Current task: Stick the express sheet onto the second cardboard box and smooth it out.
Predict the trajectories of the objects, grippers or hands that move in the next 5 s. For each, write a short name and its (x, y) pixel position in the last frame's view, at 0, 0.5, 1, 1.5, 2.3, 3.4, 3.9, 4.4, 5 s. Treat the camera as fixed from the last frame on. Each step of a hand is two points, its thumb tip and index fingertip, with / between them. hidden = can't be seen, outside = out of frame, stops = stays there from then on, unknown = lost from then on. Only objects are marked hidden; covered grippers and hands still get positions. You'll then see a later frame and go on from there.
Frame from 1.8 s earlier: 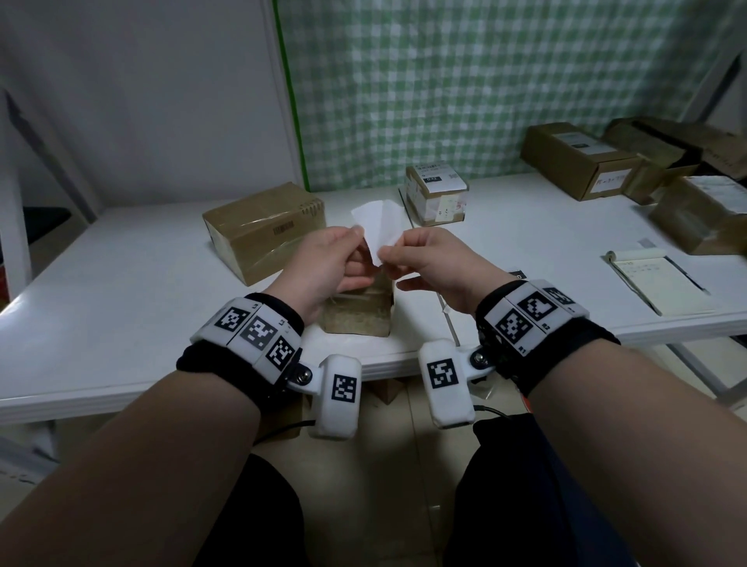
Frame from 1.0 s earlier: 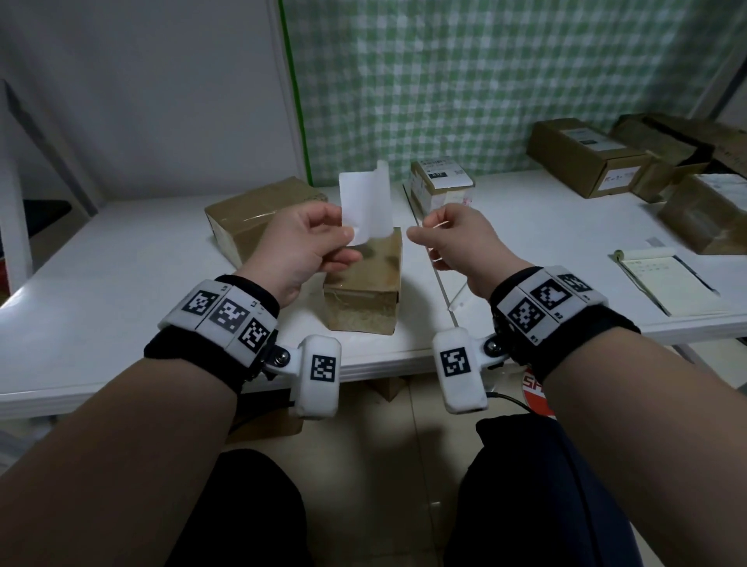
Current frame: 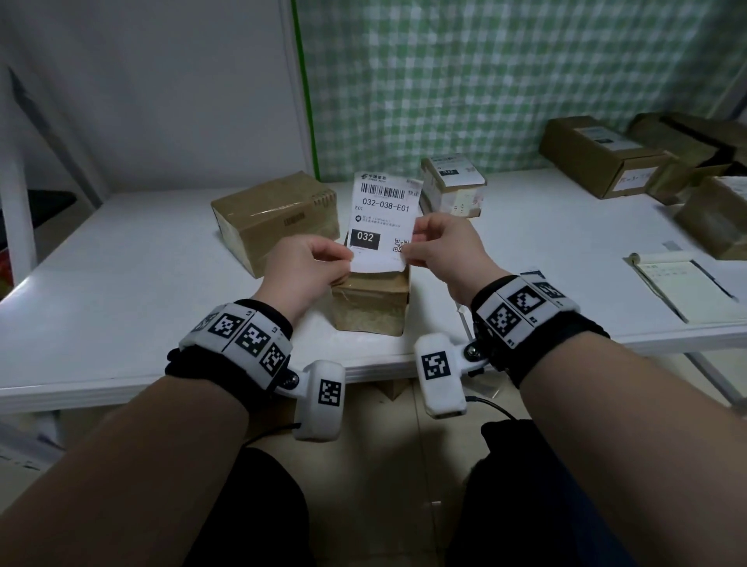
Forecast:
small brown cardboard box: (372, 292) (372, 292) (372, 292) (374, 296) (372, 313) (367, 309) (375, 310) stops
white express label: (383, 222) (381, 233) (381, 235) (381, 246) (349, 260) (382, 271) (392, 270) (391, 276) (391, 277)
translucent label backing paper: hidden hidden hidden hidden hidden hidden hidden (445, 270) (483, 271)
left hand: (349, 270)/(355, 257) (347, 266)/(355, 256) (345, 270)/(358, 263) (385, 282)/(356, 235) (357, 325)/(346, 309) (379, 328)/(358, 254) (420, 321)/(381, 261) (420, 321)/(381, 252) (419, 320)/(381, 251)
right hand: (404, 260)/(401, 238) (402, 259)/(406, 245) (402, 264)/(406, 253) (404, 266)/(403, 259) (352, 281)/(364, 284) (423, 272)/(413, 250) (418, 270)/(415, 272) (458, 265)/(460, 267) (502, 275)/(499, 275)

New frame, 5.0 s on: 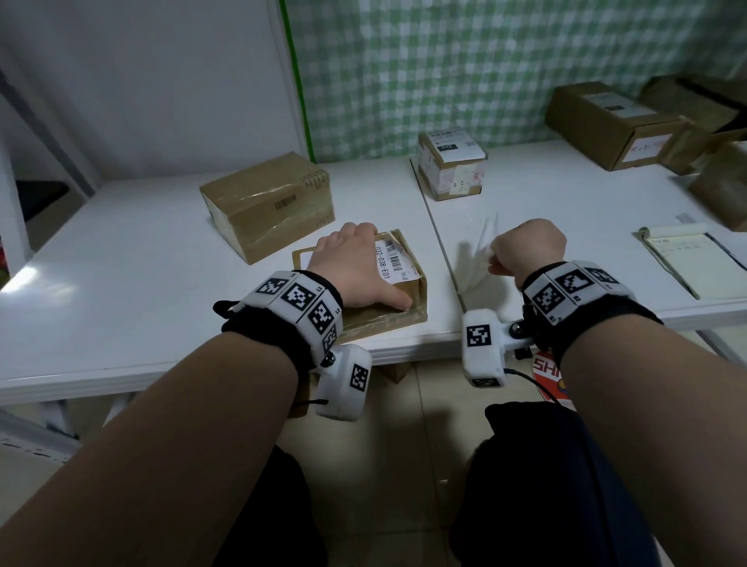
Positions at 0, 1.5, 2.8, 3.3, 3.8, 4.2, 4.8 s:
white express label: (385, 260) (353, 268) (357, 278) (362, 278) (359, 276) (356, 267) (374, 268)
translucent label backing paper: (481, 250) (478, 266) stops
left hand: (414, 303)/(374, 232) (350, 313)/(319, 245) (353, 331)/(323, 244) (354, 334)/(323, 244) (354, 327)/(321, 243) (350, 314)/(323, 241) (435, 232)/(402, 207)
right hand: (502, 254)/(498, 254) (354, 227)/(358, 219) (359, 216)/(369, 209) (392, 208)/(398, 216) (381, 217)/(390, 204) (378, 247)/(393, 229) (372, 319)/(394, 235)

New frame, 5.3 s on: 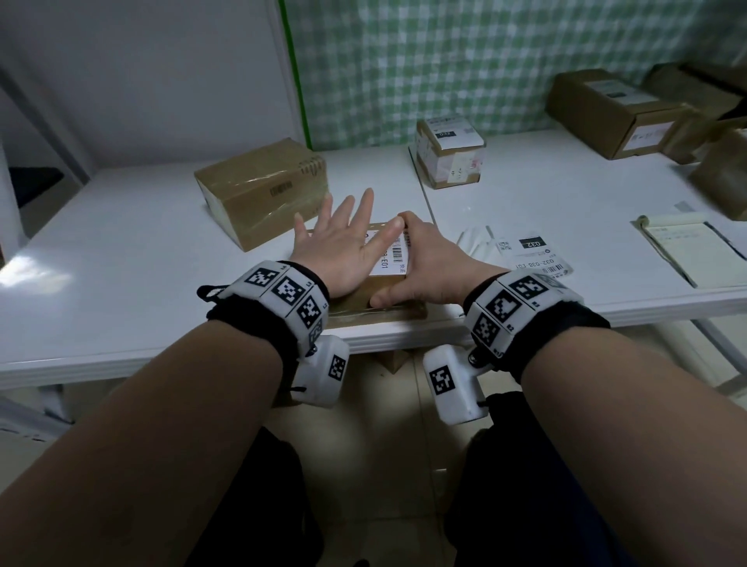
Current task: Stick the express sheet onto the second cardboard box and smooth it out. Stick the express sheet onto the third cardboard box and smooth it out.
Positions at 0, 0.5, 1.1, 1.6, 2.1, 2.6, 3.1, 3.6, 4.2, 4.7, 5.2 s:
small brown cardboard box: (371, 278) (364, 279) (369, 287) (363, 289) (361, 293) (360, 294) (357, 216) (401, 138) (388, 148) (380, 147) (377, 137)
larger taped cardboard box: (263, 192) (263, 192) (263, 192) (263, 192) (263, 192) (263, 192) (263, 192) (263, 192) (276, 186) (280, 187) (306, 197)
white express label: (385, 254) (369, 255) (364, 269) (368, 262) (369, 264) (358, 266) (343, 182) (403, 115) (390, 133) (391, 126) (389, 120)
left hand: (399, 223)/(372, 194) (347, 219)/(310, 195) (435, 213)/(392, 182) (355, 223)/(321, 203) (372, 268)/(334, 219) (356, 318)/(332, 224) (351, 233)/(312, 182) (370, 143)/(368, 134) (304, 178)/(265, 151) (288, 196)/(266, 149) (308, 211)/(291, 168)
right hand: (368, 304)/(397, 222) (371, 309)/(401, 217) (367, 323)/(389, 227) (377, 319)/(402, 227) (380, 324)/(405, 222) (353, 241)/(385, 193) (401, 162)/(416, 190) (412, 131)/(402, 151) (411, 141)/(417, 154) (385, 166)/(401, 143) (375, 141)/(405, 134)

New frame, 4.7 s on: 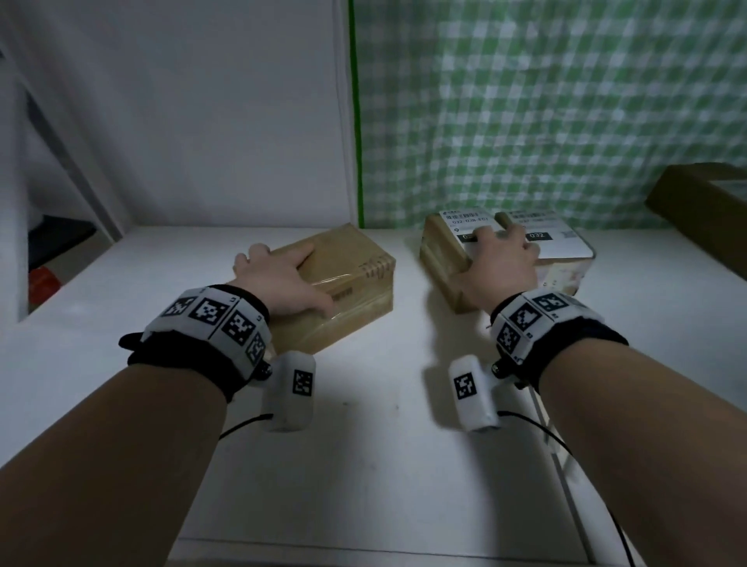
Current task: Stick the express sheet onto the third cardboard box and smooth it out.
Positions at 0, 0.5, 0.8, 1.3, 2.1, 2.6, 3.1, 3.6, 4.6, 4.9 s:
small brown cardboard box: (461, 260) (465, 258) (507, 286) stops
larger taped cardboard box: (323, 290) (356, 316) (408, 362) (444, 401) (467, 416) (472, 470) stops
white express label: (473, 228) (477, 229) (494, 241) stops
white express label: hidden hidden hidden hidden outside (705, 510) (500, 374) (488, 387) (518, 424) (506, 428)
left hand: (332, 308)/(313, 241) (357, 344)/(341, 274) (439, 395)/(392, 327) (516, 438)/(436, 366) (540, 407)/(481, 363) (501, 382)/(543, 370) (440, 370)/(434, 327) (439, 390)/(436, 350) (496, 408)/(481, 396) (493, 408)/(479, 399)
right hand: (457, 271)/(479, 243) (454, 250)/(490, 238) (533, 333)/(530, 333) (656, 418)/(648, 402) outside (611, 362)/(618, 339) (484, 407)/(485, 419) (484, 408)/(495, 420) (486, 418)/(486, 436) (486, 422)/(483, 438)

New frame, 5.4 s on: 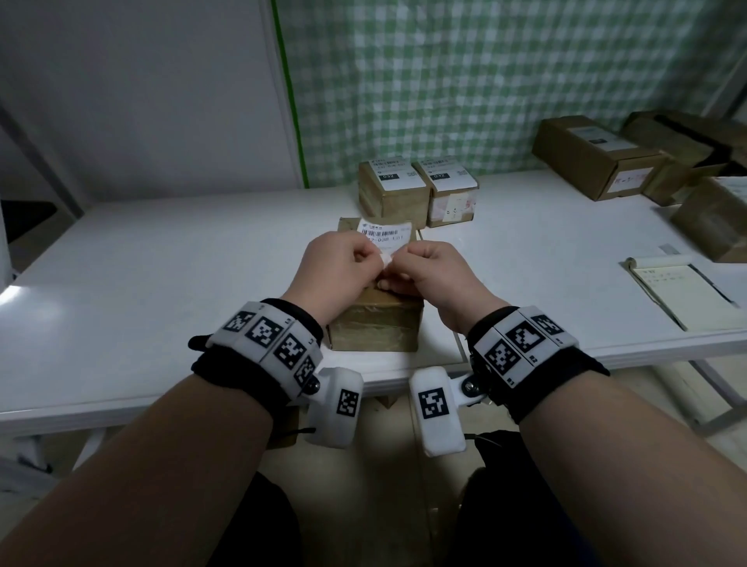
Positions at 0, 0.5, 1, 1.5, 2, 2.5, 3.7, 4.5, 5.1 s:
larger taped cardboard box: (376, 292) (376, 292) (376, 292) (376, 292) (376, 292) (376, 292) (376, 292) (355, 310) (357, 327)
white express label: (384, 240) (377, 236) (390, 235) (376, 239) (384, 225) (372, 217) (382, 236) (351, 244) (316, 267)
left hand: (374, 257)/(381, 267) (359, 234)/(367, 239) (388, 254)/(389, 250) (355, 237)/(357, 247) (379, 247)/(375, 252) (351, 239)/(356, 229) (342, 274)/(357, 266) (389, 298)/(333, 258) (344, 340)/(334, 322)
right hand: (386, 268)/(391, 275) (373, 256)/(380, 262) (380, 259)/(391, 263) (396, 249)/(401, 254) (376, 259)/(383, 267) (400, 238)/(408, 239) (401, 274)/(402, 255) (384, 276)/(365, 267) (333, 295)/(330, 272)

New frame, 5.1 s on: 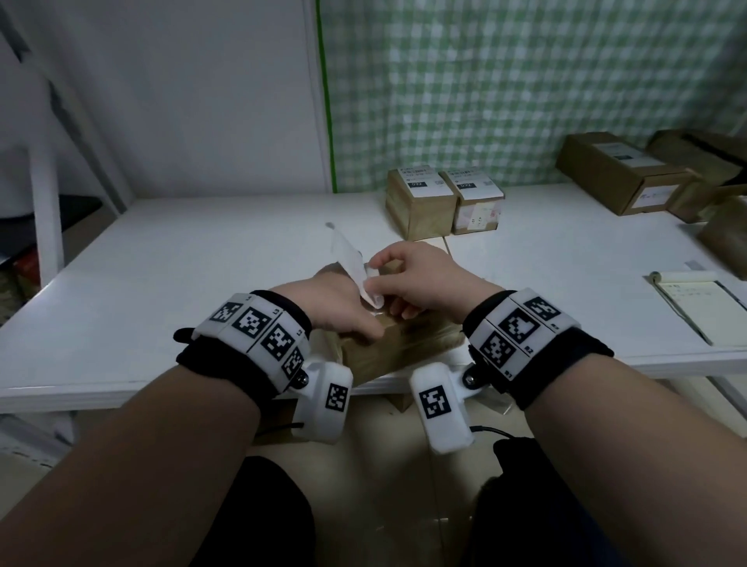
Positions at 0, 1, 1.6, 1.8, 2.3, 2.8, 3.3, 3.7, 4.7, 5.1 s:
larger taped cardboard box: (391, 321) (393, 320) (386, 317) (382, 314) (379, 313) (381, 311) (382, 310) (381, 309) (374, 325) (372, 325)
white express label: (354, 264) (399, 273) (388, 278) (400, 273) (399, 277) (377, 279) (364, 286) (363, 285) (350, 299) (361, 297)
translucent label backing paper: hidden (425, 291) (408, 295) (415, 293) (434, 280) (434, 278) (503, 279) (497, 300) (491, 292) (491, 292)
left hand: (378, 334)/(367, 317) (419, 332)/(360, 251) (391, 340)/(361, 248) (431, 334)/(384, 238) (440, 330)/(392, 241) (454, 332)/(409, 241) (454, 328)/(411, 242) (455, 329)/(410, 242) (374, 342)/(329, 262) (377, 344)/(332, 260)
right hand: (369, 291)/(366, 269) (423, 271)/(410, 259) (421, 271)/(403, 269) (420, 272)/(405, 269) (454, 285)/(438, 272) (451, 280)/(441, 270) (526, 273)/(510, 268) (518, 291)/(519, 286) (352, 257)/(360, 235) (375, 255)/(385, 232)

